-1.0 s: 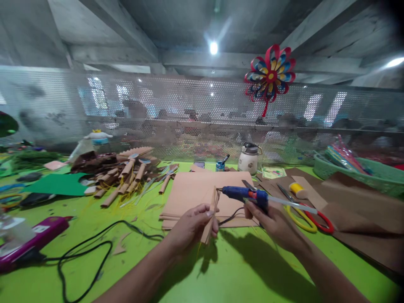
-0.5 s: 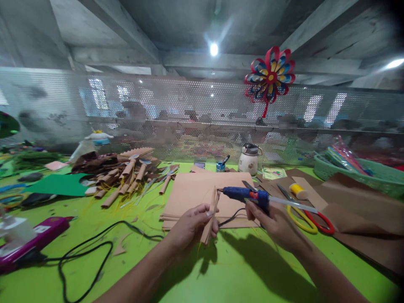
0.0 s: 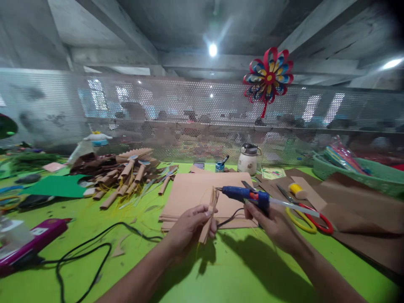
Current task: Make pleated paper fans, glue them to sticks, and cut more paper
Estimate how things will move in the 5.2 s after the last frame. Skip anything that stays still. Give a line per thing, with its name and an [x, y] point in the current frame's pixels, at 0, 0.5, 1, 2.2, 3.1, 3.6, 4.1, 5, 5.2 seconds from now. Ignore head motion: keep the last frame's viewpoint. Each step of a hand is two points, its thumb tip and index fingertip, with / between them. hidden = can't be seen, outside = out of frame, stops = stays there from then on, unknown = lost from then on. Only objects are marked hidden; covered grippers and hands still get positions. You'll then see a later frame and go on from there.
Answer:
blue hot glue gun: [248, 195] [246, 197] [247, 197] [249, 196] [248, 198] [247, 203] [245, 208] [253, 192] [257, 191]
right hand: [247, 204]/[250, 218] [246, 206]/[249, 219] [246, 205]/[250, 220] [248, 203]/[251, 218] [248, 207]/[254, 223] [247, 213]/[255, 228] [247, 216]/[258, 229] [251, 198]/[255, 215] [254, 197]/[257, 216]

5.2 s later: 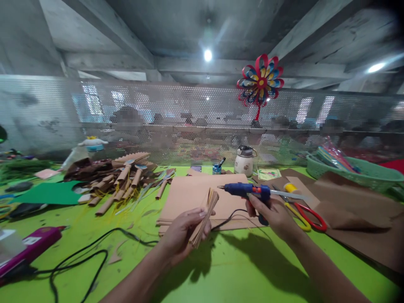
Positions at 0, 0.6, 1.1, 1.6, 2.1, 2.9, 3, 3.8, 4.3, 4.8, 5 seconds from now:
blue hot glue gun: [249, 191] [246, 191] [230, 216] [230, 233] stops
pleated brown paper fan: [204, 219] [205, 219] [198, 211] [208, 218] [212, 223] [217, 232] [217, 232] [214, 235] [219, 225] [217, 223] [216, 222]
left hand: [206, 214]/[211, 218] [206, 215]/[208, 222] [201, 208]/[204, 207] [213, 215]/[212, 219] [218, 219]/[219, 223] [226, 226]/[222, 233] [226, 228]/[223, 234] [226, 222]/[224, 232] [225, 225]/[220, 234] [219, 220]/[219, 228] [219, 220]/[220, 228]
right hand: [249, 198]/[252, 216] [245, 195]/[250, 210] [232, 224]/[232, 214] [223, 206]/[221, 201] [207, 211]/[212, 211] [217, 202]/[224, 216] [218, 202]/[225, 216] [216, 206]/[224, 223] [220, 206]/[224, 221] [215, 211]/[217, 216] [213, 217]/[215, 205]

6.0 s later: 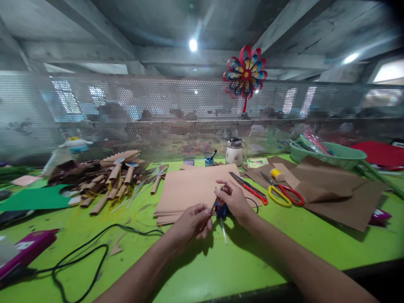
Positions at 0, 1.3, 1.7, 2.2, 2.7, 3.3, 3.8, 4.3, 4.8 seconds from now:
pleated brown paper fan: [212, 210] [214, 208] [214, 201] [216, 204] [212, 210] [214, 208] [217, 204] [218, 205] [213, 197]
left hand: [215, 209]/[211, 218] [216, 209]/[213, 219] [215, 207]/[212, 216] [219, 212]/[216, 217] [218, 209]/[217, 220] [217, 211]/[213, 220] [218, 211]/[215, 219] [220, 219]/[222, 219] [207, 207]/[214, 206]
right hand: [216, 190]/[216, 183] [216, 191]/[217, 181] [209, 199]/[218, 178] [219, 184]/[218, 177] [214, 189]/[215, 181] [215, 188]/[213, 179] [224, 182]/[218, 177] [226, 179]/[221, 174] [231, 171]/[223, 174]

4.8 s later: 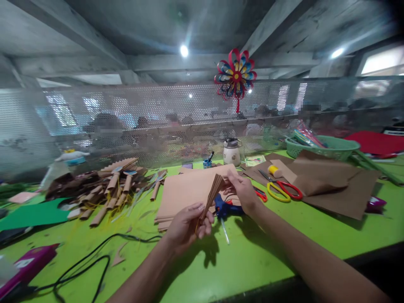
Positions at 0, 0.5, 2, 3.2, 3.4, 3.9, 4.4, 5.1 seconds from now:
pleated brown paper fan: [211, 198] [212, 200] [207, 222] [206, 210] [206, 206] [208, 207] [196, 200] [202, 203]
left hand: [206, 208]/[213, 207] [203, 208]/[211, 212] [208, 213]/[213, 221] [212, 209]/[210, 207] [208, 206]/[210, 201] [217, 214]/[210, 199] [204, 201]/[202, 202] [209, 208]/[207, 203]
right hand: [228, 171]/[220, 174] [224, 197]/[209, 178] [221, 213]/[209, 205] [221, 211]/[208, 183] [219, 207]/[210, 179] [211, 204]/[207, 186] [215, 197]/[212, 178] [220, 190]/[214, 177]

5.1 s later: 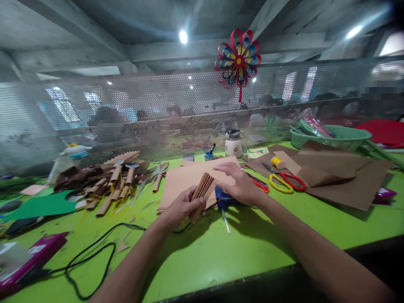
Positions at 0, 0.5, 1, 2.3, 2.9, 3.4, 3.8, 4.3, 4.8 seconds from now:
pleated brown paper fan: [201, 195] [206, 201] [206, 206] [200, 197] [203, 203] [202, 214] [202, 209] [203, 201] [201, 203]
left hand: [208, 200]/[207, 195] [211, 206]/[214, 198] [209, 202]/[215, 197] [208, 197]/[209, 195] [208, 202]/[214, 202] [209, 209]/[220, 213] [209, 204]/[217, 208] [209, 201]/[213, 197] [208, 200]/[211, 208]
right hand: [219, 182]/[213, 169] [217, 196]/[207, 179] [217, 197]/[209, 173] [217, 189]/[213, 177] [220, 187]/[211, 172] [215, 201]/[209, 196] [213, 196]/[209, 189] [210, 191]/[208, 191] [210, 192]/[208, 198]

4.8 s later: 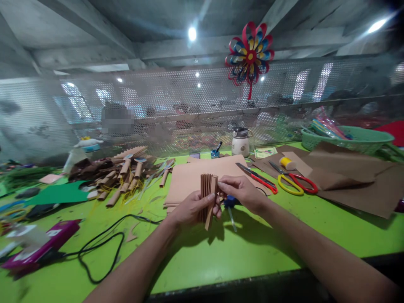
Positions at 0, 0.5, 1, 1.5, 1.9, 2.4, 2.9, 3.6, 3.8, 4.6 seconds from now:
pleated brown paper fan: [209, 199] [208, 202] [208, 207] [208, 211] [209, 203] [209, 201] [212, 197] [216, 203] [215, 204] [215, 199]
left hand: [215, 196]/[218, 205] [215, 202]/[216, 207] [218, 210]/[218, 212] [222, 217]/[220, 224] [223, 223]/[228, 209] [215, 201]/[213, 199] [209, 197]/[206, 200] [219, 201]/[217, 202] [221, 207]/[216, 204] [215, 197]/[209, 207]
right hand: [218, 187]/[215, 194] [220, 194]/[213, 196] [216, 196]/[212, 198] [211, 204]/[207, 206] [214, 202]/[213, 205] [216, 203]/[219, 208] [229, 203]/[226, 208] [220, 205]/[219, 206] [219, 207]/[219, 207] [219, 193]/[216, 184]

